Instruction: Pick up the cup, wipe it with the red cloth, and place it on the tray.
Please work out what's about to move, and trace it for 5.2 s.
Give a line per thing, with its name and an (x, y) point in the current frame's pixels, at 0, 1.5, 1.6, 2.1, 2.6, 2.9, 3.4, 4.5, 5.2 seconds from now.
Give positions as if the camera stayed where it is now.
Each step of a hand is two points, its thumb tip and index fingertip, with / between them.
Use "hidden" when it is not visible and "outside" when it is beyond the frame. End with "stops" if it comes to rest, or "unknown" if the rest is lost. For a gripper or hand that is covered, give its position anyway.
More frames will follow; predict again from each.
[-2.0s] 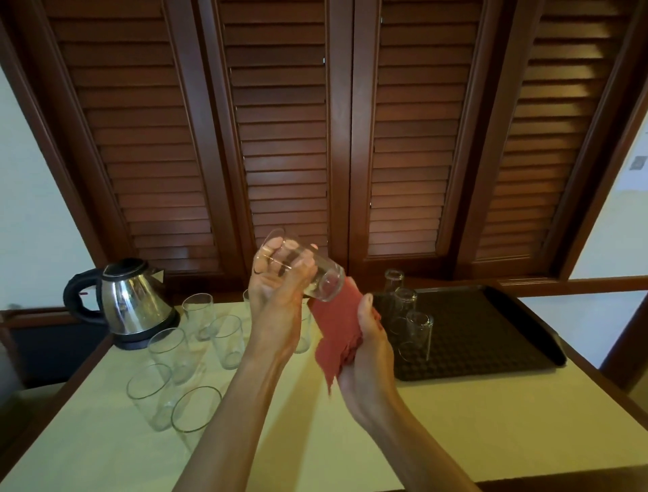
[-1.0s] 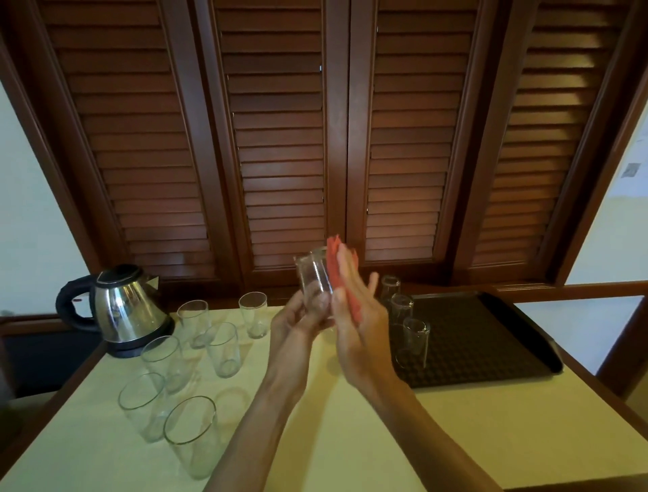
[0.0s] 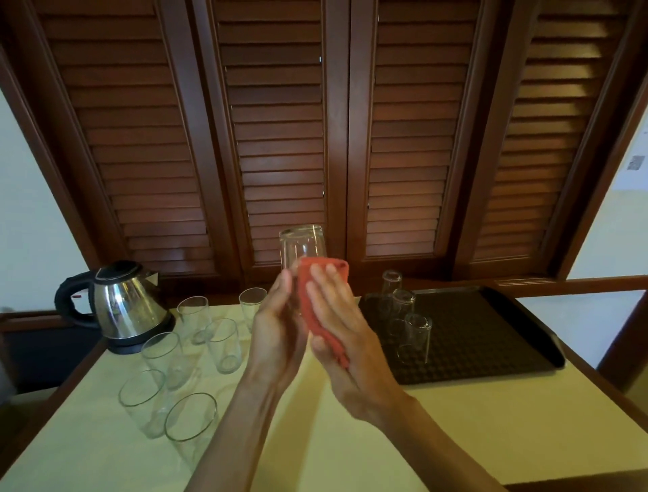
clear drinking glass: (303, 266) (297, 273) (293, 268) (308, 289) (299, 273) (300, 275) (314, 288) (296, 276) (290, 272)
red cloth: (318, 299) (316, 268) (317, 297) (327, 262) (328, 305) (324, 295) (335, 259) (325, 293) (315, 297)
left hand: (294, 276)/(317, 266) (284, 272)/(310, 261) (275, 265)/(303, 256) (292, 276)/(323, 267) (285, 259)/(311, 254) (287, 257)/(320, 257) (306, 277)/(332, 267) (290, 256)/(319, 253) (273, 253)/(304, 255)
right hand: (313, 323)/(311, 272) (305, 282)/(311, 239) (307, 314)/(309, 265) (315, 268)/(321, 230) (325, 299)/(326, 253) (314, 303)/(310, 260) (329, 273)/(340, 231) (318, 309)/(320, 265) (309, 311)/(308, 266)

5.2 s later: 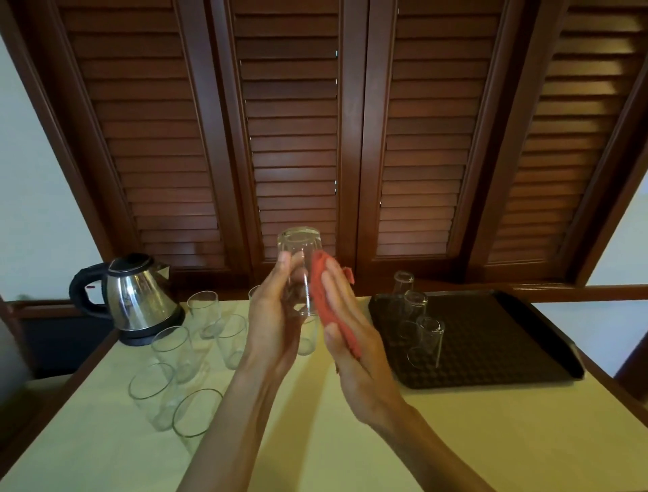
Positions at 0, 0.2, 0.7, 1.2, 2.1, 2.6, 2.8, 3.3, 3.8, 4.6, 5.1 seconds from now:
clear drinking glass: (302, 271) (305, 283) (312, 272) (304, 281) (316, 285) (327, 297) (330, 298) (339, 305) (330, 302) (307, 289) (301, 284)
red cloth: (328, 298) (322, 271) (327, 293) (321, 269) (314, 353) (335, 330) (343, 341) (333, 325) (333, 310) (405, 299) (318, 304)
left hand: (285, 252)/(316, 254) (284, 270)/(320, 265) (295, 260)/(319, 262) (288, 266)/(322, 260) (305, 265)/(319, 281) (314, 281)/(332, 286) (318, 279)/(334, 287) (329, 295)/(342, 286) (322, 291)/(338, 288) (290, 269)/(309, 266) (285, 261)/(327, 267)
right hand: (322, 313)/(321, 265) (318, 278)/(322, 240) (319, 304)/(327, 256) (312, 285)/(317, 244) (310, 374)/(308, 320) (330, 352)/(322, 316) (336, 364)/(349, 320) (321, 375)/(312, 305) (338, 340)/(322, 323) (416, 290)/(408, 273) (308, 320)/(319, 266)

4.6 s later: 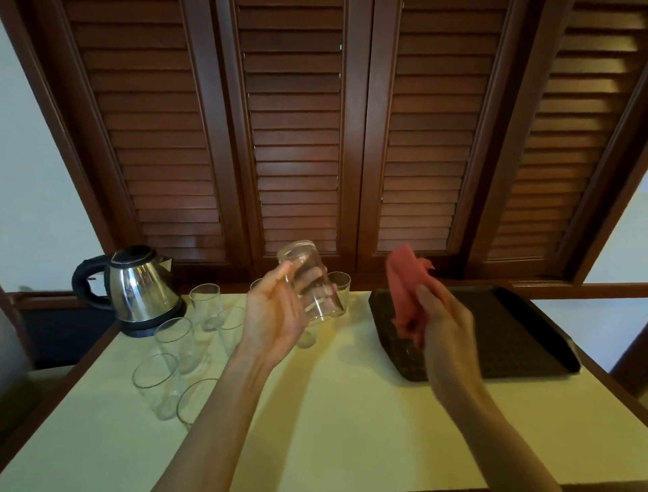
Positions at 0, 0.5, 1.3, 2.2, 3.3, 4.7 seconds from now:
clear drinking glass: (311, 281) (306, 276) (330, 300) (328, 308) (374, 363) (443, 283)
red cloth: (408, 291) (323, 295) (353, 297) (346, 298) (474, 388) (468, 366)
left hand: (294, 261)/(313, 259) (290, 253)/(331, 260) (346, 350)/(337, 297) (342, 349)/(341, 302) (399, 376)/(386, 348) (449, 288)/(428, 272)
right hand: (419, 283)/(411, 266) (313, 310)/(325, 258) (350, 276)/(328, 261) (345, 281)/(327, 264) (478, 384)/(475, 368) (467, 386)/(465, 359)

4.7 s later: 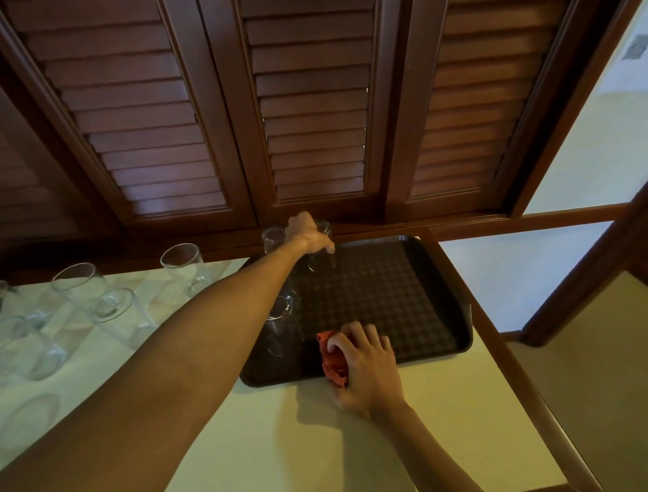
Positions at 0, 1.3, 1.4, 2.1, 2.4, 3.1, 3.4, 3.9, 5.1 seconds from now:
red cloth: (331, 357) (209, 418) (193, 420) (77, 382) outside outside outside (93, 433) outside
clear drinking glass: (124, 318) (124, 318) (124, 318) outside outside outside outside outside outside
left hand: (334, 250)/(314, 230) (147, 315)/(96, 279) (149, 322)/(104, 295) outside outside outside outside outside/(16, 371) outside
right hand: (323, 385)/(330, 348) (202, 425)/(205, 402) (188, 418)/(186, 402) (72, 360)/(90, 334) outside outside outside (73, 390)/(102, 379) outside

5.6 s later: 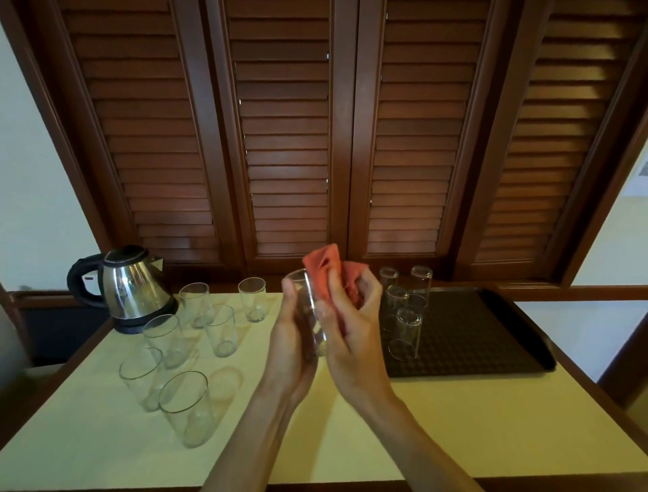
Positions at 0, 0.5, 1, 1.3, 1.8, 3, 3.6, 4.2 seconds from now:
red cloth: (330, 278) (346, 263) (327, 277) (331, 292) (353, 296) (358, 295) (362, 283) (366, 284)
clear drinking glass: (309, 311) (319, 300) (309, 275) (316, 279) (326, 332) (332, 331) (336, 317) (338, 313)
left hand: (287, 283)/(334, 282) (298, 272)/(334, 269) (299, 247)/(328, 257) (304, 251)/(339, 262) (315, 304)/(346, 302) (326, 313)/(350, 307) (322, 308)/(346, 299) (335, 299)/(358, 300)
right hand: (323, 298)/(330, 261) (340, 286)/(336, 259) (323, 306)/(328, 270) (324, 325)/(333, 282) (343, 329)/(347, 289) (351, 322)/(352, 291) (357, 307)/(360, 279) (360, 302)/(361, 275)

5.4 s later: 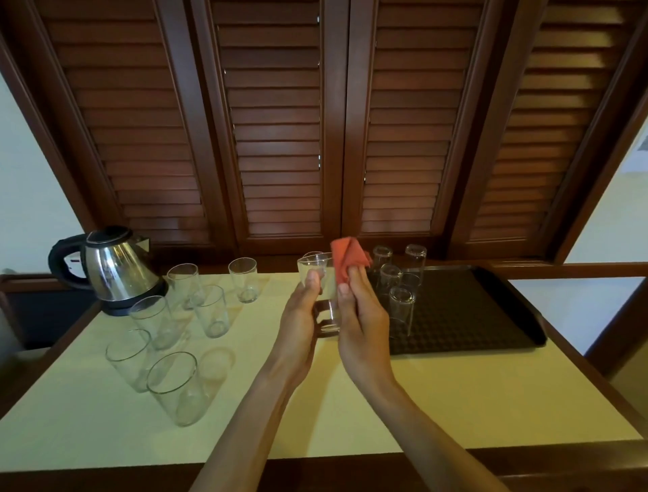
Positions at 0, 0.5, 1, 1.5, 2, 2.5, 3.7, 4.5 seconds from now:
red cloth: (348, 260) (342, 280) (340, 252) (357, 263) (330, 264) (351, 242) (333, 247) (341, 224)
clear drinking glass: (321, 294) (318, 280) (317, 280) (331, 267) (311, 262) (322, 271) (322, 244) (319, 255)
left hand: (315, 268)/(342, 267) (308, 258)/(340, 261) (304, 257)/(341, 258) (329, 240)/(343, 239) (300, 240)/(327, 237) (316, 252)/(319, 245) (308, 235)/(308, 220) (316, 240)/(326, 227)
right hand: (342, 285)/(343, 252) (333, 303)/(339, 266) (336, 282)/(346, 245) (351, 277)/(358, 244) (325, 296)/(334, 257) (344, 262)/(357, 230) (329, 276)/(337, 238) (331, 250)/(345, 213)

